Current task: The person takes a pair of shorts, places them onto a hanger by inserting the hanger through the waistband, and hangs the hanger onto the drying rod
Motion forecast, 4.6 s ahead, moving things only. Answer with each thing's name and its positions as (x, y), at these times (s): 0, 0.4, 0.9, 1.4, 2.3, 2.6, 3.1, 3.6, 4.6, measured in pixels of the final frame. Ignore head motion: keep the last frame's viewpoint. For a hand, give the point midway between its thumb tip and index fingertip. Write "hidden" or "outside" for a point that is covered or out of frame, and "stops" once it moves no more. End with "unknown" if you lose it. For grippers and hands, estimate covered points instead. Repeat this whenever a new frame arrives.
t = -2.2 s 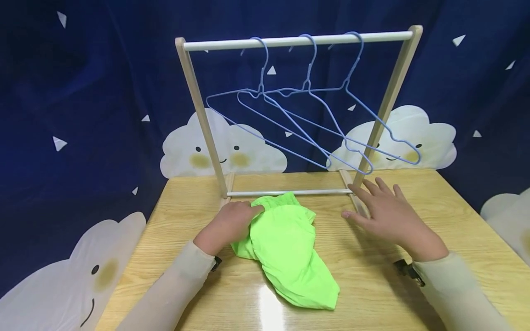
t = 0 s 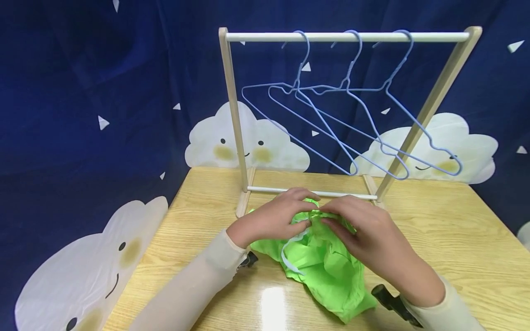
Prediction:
neon green shorts: (321, 259) (331, 252) (335, 243) (333, 235) (321, 228) (307, 232) (298, 245) (298, 248) (298, 250)
left hand: (317, 216) (317, 218) (298, 212) (278, 201) (243, 169) (238, 166) (251, 173) (257, 182) (260, 185)
right hand: (324, 217) (358, 194) (401, 177) (423, 168) (417, 180) (390, 203) (346, 231) (358, 145) (328, 137)

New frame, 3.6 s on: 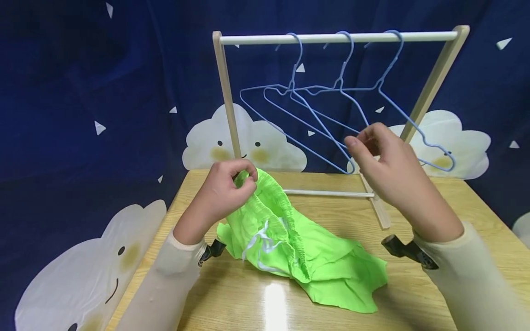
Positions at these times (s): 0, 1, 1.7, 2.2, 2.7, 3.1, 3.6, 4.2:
blue wire hanger: (295, 114) (295, 110) (331, 127) (345, 165) (348, 184) (339, 187) (323, 191) (305, 196)
left hand: (254, 183) (258, 185) (253, 182) (244, 176) (239, 172) (244, 171) (260, 176) (276, 176)
right hand: (352, 144) (323, 137) (372, 170) (394, 196) (409, 213) (401, 217) (384, 216) (364, 221)

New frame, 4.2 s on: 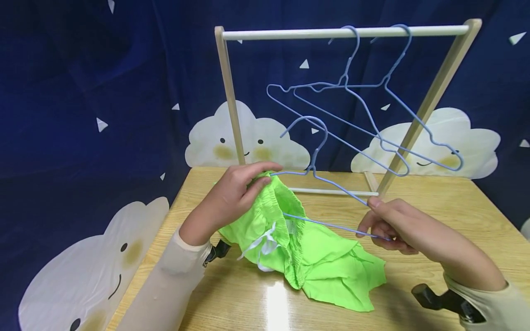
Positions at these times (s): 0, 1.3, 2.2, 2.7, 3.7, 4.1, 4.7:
neon green shorts: (296, 246) (288, 246) (277, 240) (271, 233) (291, 233) (297, 240) (315, 250)
blue wire hanger: (308, 195) (284, 202) (279, 197) (254, 180) (274, 190) (285, 201) (320, 209)
left hand: (278, 174) (282, 185) (277, 179) (251, 160) (273, 173) (288, 185) (296, 195)
right hand: (368, 220) (364, 206) (291, 271) (339, 253) (365, 201) (344, 200) (350, 204)

